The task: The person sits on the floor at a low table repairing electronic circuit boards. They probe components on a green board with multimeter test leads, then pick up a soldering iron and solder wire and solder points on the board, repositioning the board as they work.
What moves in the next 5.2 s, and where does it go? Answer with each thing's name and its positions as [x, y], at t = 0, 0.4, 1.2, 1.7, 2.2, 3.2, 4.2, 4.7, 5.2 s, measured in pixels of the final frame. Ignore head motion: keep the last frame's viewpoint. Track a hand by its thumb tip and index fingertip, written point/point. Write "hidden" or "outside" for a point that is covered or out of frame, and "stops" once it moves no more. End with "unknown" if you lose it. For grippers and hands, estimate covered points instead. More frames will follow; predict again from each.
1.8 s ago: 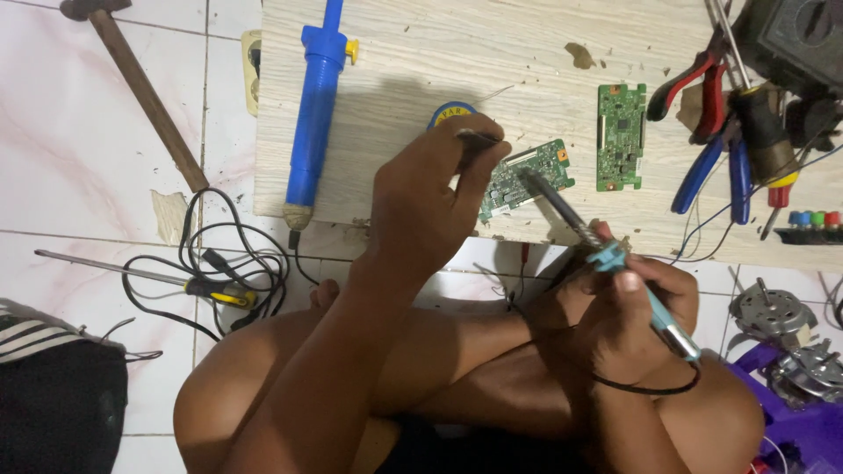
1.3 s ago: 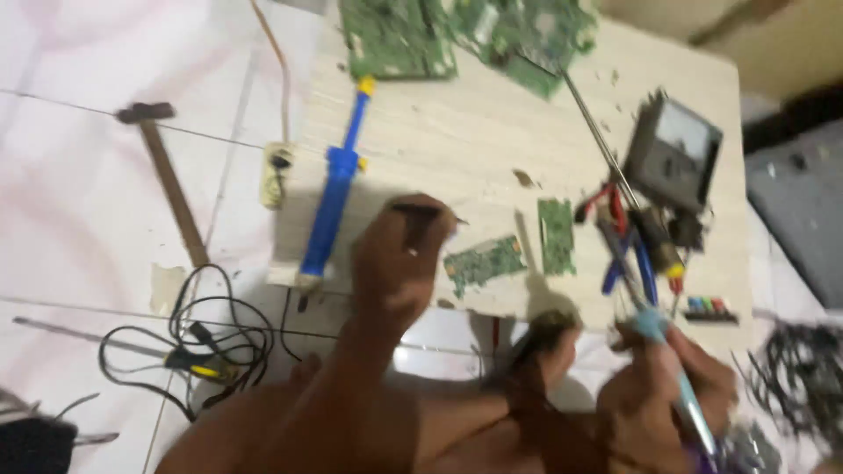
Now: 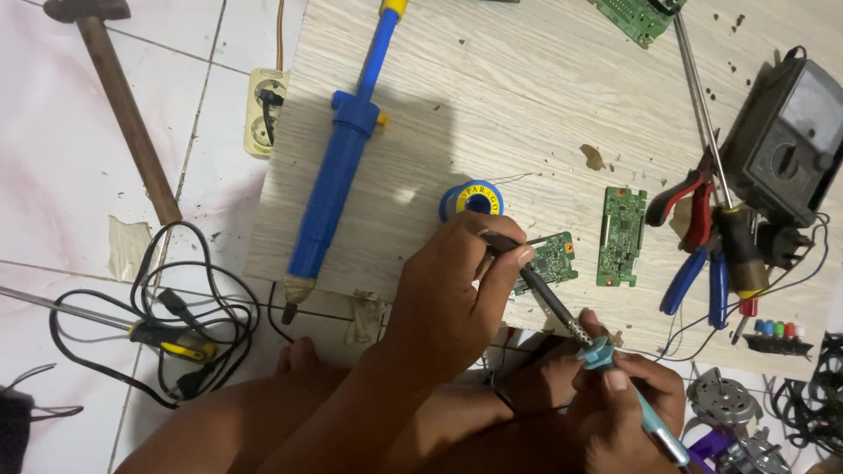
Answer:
light blue soldering iron: [598, 354] [607, 356] [600, 353] [615, 355] [706, 339] [721, 402] [695, 380] [693, 382] [656, 372]
black tweezers: [502, 241] [503, 243] [507, 242] [506, 243] [481, 234] [444, 242] [444, 260] [419, 232] [496, 268]
left hand: [521, 258]/[516, 246] [521, 259]/[514, 250] [525, 259]/[519, 250] [526, 258]/[518, 248] [511, 259]/[502, 237] [462, 259]/[458, 246] [443, 309]/[427, 300] [440, 259]/[422, 261] [491, 302]/[494, 283]
right hand: [614, 372]/[625, 362] [629, 381]/[638, 369] [616, 372]/[625, 364] [637, 379]/[642, 364] [709, 362]/[717, 357] [736, 434]/[739, 420] [723, 413]/[721, 393] [720, 419]/[714, 398] [668, 397]/[683, 392]

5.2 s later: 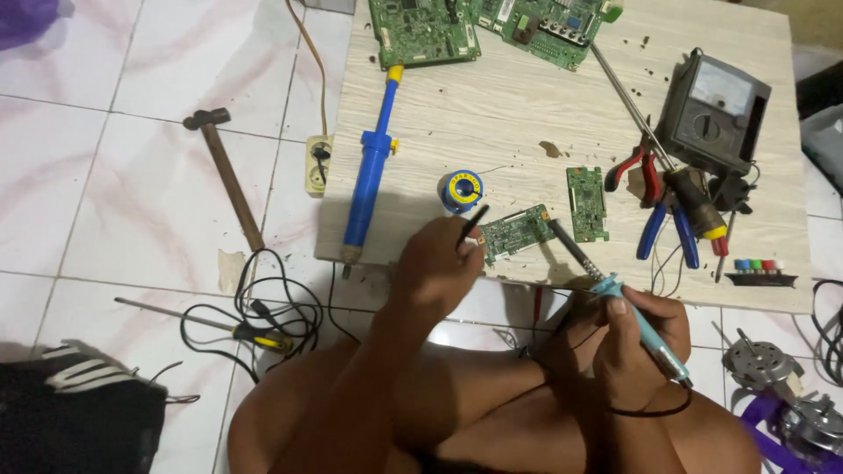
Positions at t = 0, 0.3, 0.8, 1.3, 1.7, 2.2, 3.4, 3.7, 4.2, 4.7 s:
light blue soldering iron: [609, 288] [593, 290] [585, 292] [584, 291] stops
left hand: [471, 251]/[472, 239] [490, 258]/[475, 220] stops
right hand: [620, 304]/[632, 299] [611, 304]/[616, 295] [604, 306]/[607, 295] [599, 304]/[605, 293] stops

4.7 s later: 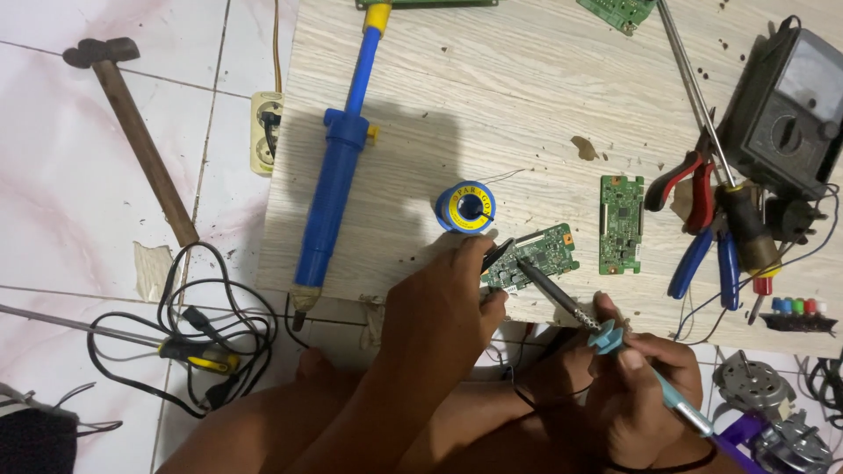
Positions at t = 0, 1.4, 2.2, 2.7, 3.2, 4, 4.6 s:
light blue soldering iron: [607, 338] [610, 336] [649, 342] [718, 430] [723, 423] [693, 377] [677, 352]
black tweezers: [494, 255] [495, 255] [503, 261] [412, 256] [484, 303] [499, 265] [503, 269]
small green circuit board: [529, 258] [531, 257] [544, 278] [564, 318] [558, 306] [530, 265] [531, 258]
left hand: [497, 299]/[487, 238] [498, 298]/[487, 242] [516, 307]/[503, 251] [406, 286]/[431, 267] [505, 325]/[482, 333] [498, 314]/[489, 287] [499, 311]/[499, 286]
right hand: [631, 358]/[637, 349] [630, 354]/[637, 346] [675, 362]/[680, 351] [735, 461]/[743, 443] [753, 444]/[744, 427] [726, 401]/[724, 385] [709, 379]/[706, 361]

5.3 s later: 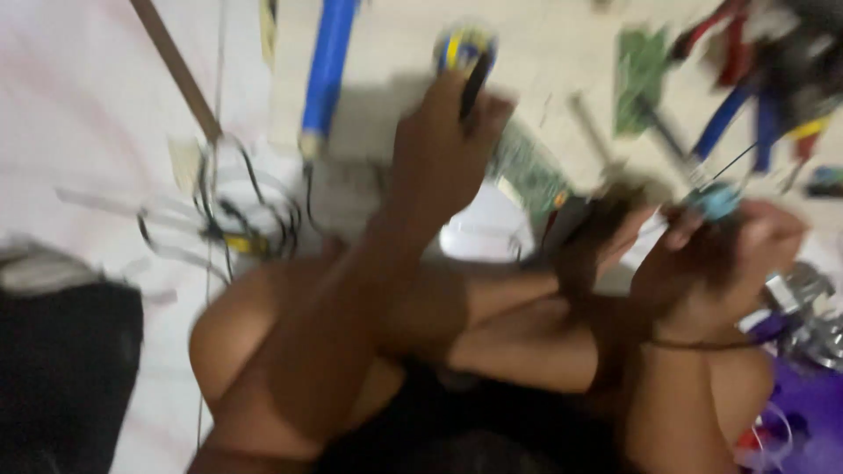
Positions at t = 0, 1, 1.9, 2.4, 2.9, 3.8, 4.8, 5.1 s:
light blue soldering iron: [711, 198] [588, 143] [605, 137] [619, 141] [654, 162] [617, 183] stops
black tweezers: [472, 90] [425, 36] [400, 11] [355, 4] [382, 8] [398, 22] [388, 21] [389, 20]
blue and yellow solder wire spool: [465, 53] [462, 43] [450, 5] [404, 27] [432, 67] [445, 77] [436, 72] [437, 72]
left hand: [499, 120]/[484, 101] [454, 83]/[420, 4] [472, 37]/outside [386, 5]/outside [458, 77]/[420, 27] [477, 78]/[427, 39] [469, 75]/[421, 37] [469, 74]/[422, 38]
right hand: [764, 227]/[757, 215] [527, 216]/[570, 178] [530, 199]/[590, 166] [565, 193]/[610, 167] [668, 195]/[689, 174] [640, 194]/[657, 187] [640, 190]/[645, 181] [640, 187]/[651, 180]

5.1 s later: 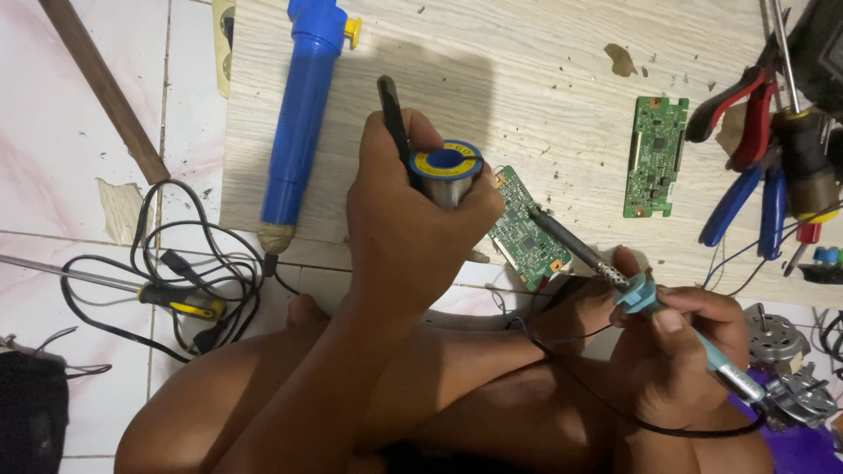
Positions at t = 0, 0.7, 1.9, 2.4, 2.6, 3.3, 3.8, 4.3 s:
black tweezers: [394, 120] [397, 122] [381, 122] [416, 93] [411, 101] [471, 185] [502, 237] [502, 236]
blue and yellow solder wire spool: [447, 171] [449, 173] [438, 166] [449, 119] [439, 124] stops
left hand: [487, 187]/[435, 147] [489, 189]/[437, 149] [481, 182]/[421, 141] [477, 149]/[431, 127] [500, 160]/[423, 53] [508, 213]/[508, 174] [529, 235]/[547, 206] [530, 233]/[546, 206]
right hand: [667, 313]/[679, 307] [663, 314]/[676, 307] [659, 313]/[673, 312] [660, 318]/[669, 313] [653, 320]/[665, 312] stops

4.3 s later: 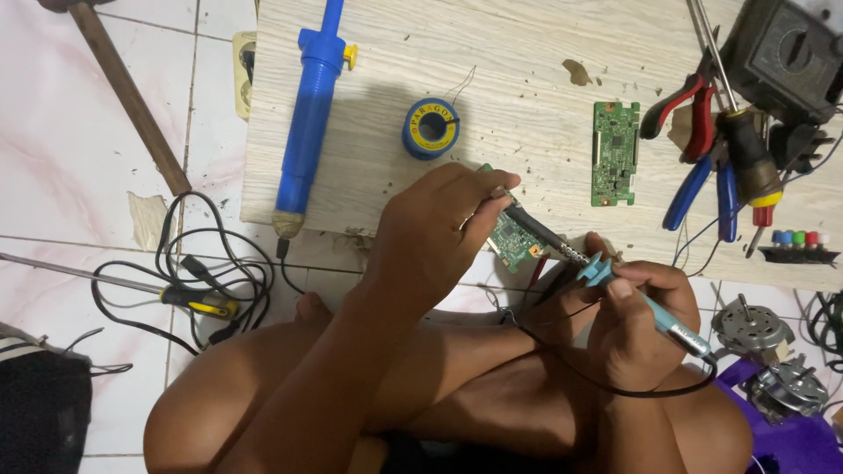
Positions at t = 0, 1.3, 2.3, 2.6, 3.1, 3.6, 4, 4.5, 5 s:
light blue soldering iron: [597, 270] [593, 265] [668, 279] [602, 283] [591, 278] [587, 273] [598, 275] [592, 271] [593, 269]
black tweezers: [479, 209] [484, 212] [424, 151] [433, 156] stops
left hand: [503, 205]/[514, 180] [502, 208]/[516, 174] [451, 170]/[441, 143] [456, 176]/[454, 153] [459, 175]/[457, 150] stops
right hand: [621, 286]/[625, 278] [618, 285]/[623, 270] [702, 306]/[718, 296] [627, 300]/[633, 292] [616, 299]/[622, 281] [612, 289]/[619, 280] [621, 296]/[626, 278] [616, 287]/[622, 275] [623, 284]/[627, 277]

